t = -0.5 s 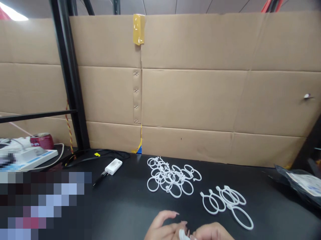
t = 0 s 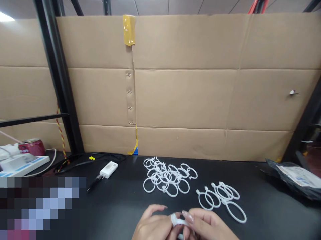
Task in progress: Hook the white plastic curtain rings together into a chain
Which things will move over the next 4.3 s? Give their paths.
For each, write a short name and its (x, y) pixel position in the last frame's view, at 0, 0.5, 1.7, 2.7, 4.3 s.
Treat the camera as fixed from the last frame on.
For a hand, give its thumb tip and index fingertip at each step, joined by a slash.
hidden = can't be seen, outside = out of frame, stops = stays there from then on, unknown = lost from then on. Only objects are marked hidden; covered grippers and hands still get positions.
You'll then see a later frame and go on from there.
white plastic curtain ring: hidden (181, 219) (210, 198) stops
white plastic curtain ring: (172, 190) (172, 190) (172, 190) (178, 204) (179, 224)
white plastic curtain ring: (162, 184) (162, 184) (162, 184) (175, 197) (176, 228)
white plastic curtain ring: (149, 185) (149, 185) (158, 186) (156, 197) (153, 196)

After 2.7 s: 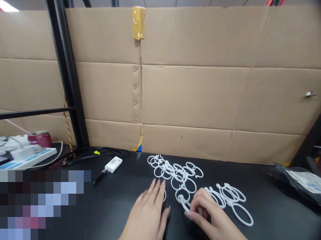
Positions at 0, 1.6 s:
white plastic curtain ring: (185, 203) (186, 223)
white plastic curtain ring: (183, 196) (185, 227)
left hand: (164, 208)/(164, 184) (186, 230)/(193, 219)
right hand: (189, 209)/(193, 218) (197, 212)/(197, 228)

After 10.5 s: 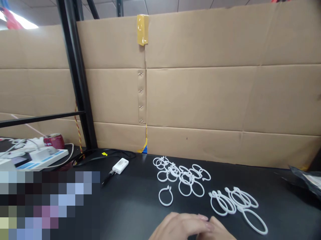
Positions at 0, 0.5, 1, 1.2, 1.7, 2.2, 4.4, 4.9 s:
white plastic curtain ring: hidden hidden (213, 205) (225, 192) (224, 199) stops

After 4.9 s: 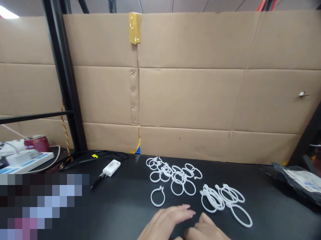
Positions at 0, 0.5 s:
left hand: (183, 237)/(193, 213) (172, 215)/(167, 196)

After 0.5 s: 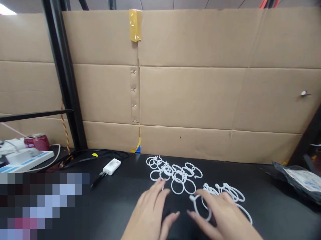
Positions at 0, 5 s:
white plastic curtain ring: (202, 207) (215, 199)
left hand: (173, 214)/(168, 195) (170, 230)/(190, 210)

